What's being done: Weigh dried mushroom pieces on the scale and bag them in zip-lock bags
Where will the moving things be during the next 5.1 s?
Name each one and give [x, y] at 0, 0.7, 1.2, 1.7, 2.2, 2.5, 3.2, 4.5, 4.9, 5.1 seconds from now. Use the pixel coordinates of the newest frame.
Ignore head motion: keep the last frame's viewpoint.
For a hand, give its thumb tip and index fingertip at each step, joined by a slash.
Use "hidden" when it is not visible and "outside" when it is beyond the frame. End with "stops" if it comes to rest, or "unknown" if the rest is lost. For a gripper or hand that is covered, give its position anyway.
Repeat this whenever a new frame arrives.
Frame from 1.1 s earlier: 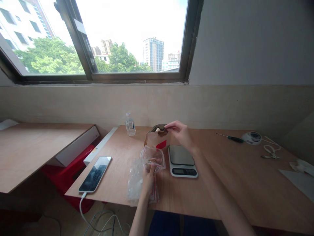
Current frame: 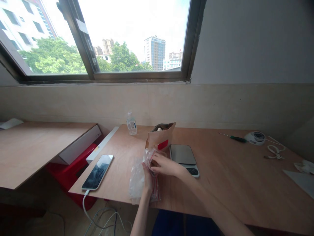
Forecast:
clear zip-lock bag with red seal: [150, 161] [153, 161] [154, 160] [155, 161] [169, 163] [179, 166] [152, 177] [164, 177] stops
pinch of dark and tan dried mushroom pieces: [153, 165] [162, 120] hidden hidden hidden hidden hidden hidden hidden hidden
left hand: [143, 162]/[155, 156] [144, 161]/[154, 155] [145, 161]/[155, 156] [144, 161]/[155, 156] [168, 168]/[164, 160] [169, 160]/[170, 162] [142, 157]/[142, 159] [150, 169]/[146, 160] [156, 148]/[142, 133] [155, 148]/[146, 134]
right hand: [151, 168]/[149, 166] [163, 121]/[163, 117] [162, 129]/[157, 122] [166, 135]/[161, 129] [168, 157]/[167, 153] [176, 157]/[175, 154] [166, 165]/[164, 164] [202, 177]/[197, 174] [198, 179]/[193, 171] [199, 178]/[194, 171]

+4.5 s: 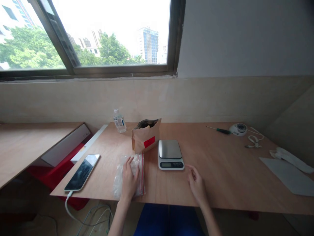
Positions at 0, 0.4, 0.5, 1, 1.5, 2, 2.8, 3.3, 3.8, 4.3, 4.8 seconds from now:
brown kraft paper pouch with red label: [146, 136] [147, 135] [145, 134] [140, 132] [141, 137] [145, 143] [144, 141] stops
left hand: [138, 166]/[134, 157] [143, 145]/[129, 130] [143, 144]/[133, 131] [135, 139]/[128, 131] [132, 145]/[129, 136] [131, 143]/[132, 142] [136, 154]/[141, 151] [139, 170]/[142, 172] [139, 158]/[138, 149] [136, 157]/[139, 150] [135, 154]/[136, 147]
right hand: [188, 169]/[184, 166] [183, 171]/[180, 164] [185, 170]/[181, 164] [182, 173]/[177, 164] [180, 174]/[174, 163] [181, 173]/[175, 162] [184, 172]/[179, 161] [184, 173]/[177, 168] [164, 171]/[159, 168] [144, 161]/[147, 155] [147, 162]/[148, 162]

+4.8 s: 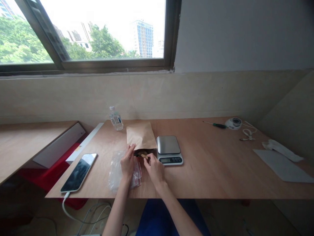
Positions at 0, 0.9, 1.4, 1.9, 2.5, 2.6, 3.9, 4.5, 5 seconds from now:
tan dried mushroom pieces: [144, 156] [165, 141] stops
dark brown dried mushroom piece: hidden hidden [148, 160] [170, 148] stops
pale dried mushroom slices: hidden hidden hidden hidden hidden hidden [141, 158] [143, 157] [166, 148]
right hand: [146, 159]/[147, 159] [147, 160]/[152, 153] [149, 163]/[149, 158] [172, 149]/[171, 144] [139, 161]/[140, 154] [138, 156]/[140, 155] [139, 156]/[138, 157] [141, 158]/[142, 160] [171, 155]/[167, 146]

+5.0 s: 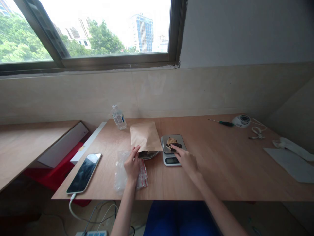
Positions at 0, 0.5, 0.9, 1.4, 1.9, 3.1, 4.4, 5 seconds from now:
pale dried mushroom slices: [171, 147] [171, 155] [169, 158] [167, 148] [167, 152] [167, 145] stops
right hand: [177, 154]/[172, 145] [176, 156]/[171, 147] [167, 163]/[166, 151] [170, 151]/[168, 147] [147, 171]/[142, 161] [169, 147]/[166, 146] [140, 157]/[138, 148] [144, 156]/[144, 149]

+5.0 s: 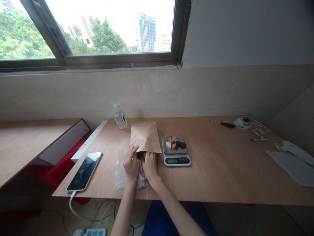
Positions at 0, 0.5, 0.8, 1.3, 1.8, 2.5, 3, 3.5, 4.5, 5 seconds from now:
dark brown dried mushroom piece: [181, 145] [181, 145] [181, 145] [181, 145] [181, 145] [181, 145] [180, 146] [201, 145] [206, 145] [206, 145]
cream and brown dried mushroom pieces: hidden [142, 157] [144, 156] [169, 162] [207, 157] [180, 145] stops
right hand: [145, 156]/[144, 148] [144, 160]/[141, 156] [147, 161]/[143, 158] [173, 163]/[171, 162] [208, 155]/[208, 160] [187, 150]/[186, 146] [182, 147]/[180, 143] [200, 148]/[201, 143] [198, 162]/[197, 157] [202, 165]/[198, 162]

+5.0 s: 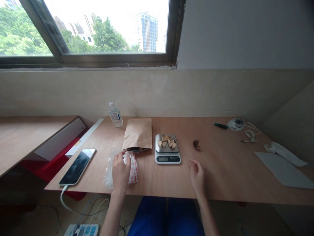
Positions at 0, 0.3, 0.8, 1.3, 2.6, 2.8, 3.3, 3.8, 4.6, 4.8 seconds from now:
left hand: [129, 155]/[128, 150] [133, 161]/[133, 161] [129, 152]/[123, 145] [135, 143]/[137, 138] [135, 142]/[136, 138] [134, 142]/[136, 138] [134, 142]/[136, 139] [133, 141]/[134, 138] [122, 144]/[123, 141] [121, 146]/[123, 143]
right hand: [193, 164]/[190, 161] [192, 164]/[188, 162] [191, 164]/[188, 162] [148, 158]/[141, 148] [145, 149]/[138, 144] [146, 149]/[139, 144] [141, 148]/[137, 148] [162, 149]/[160, 148] [183, 158]/[179, 154] [188, 161]/[183, 158]

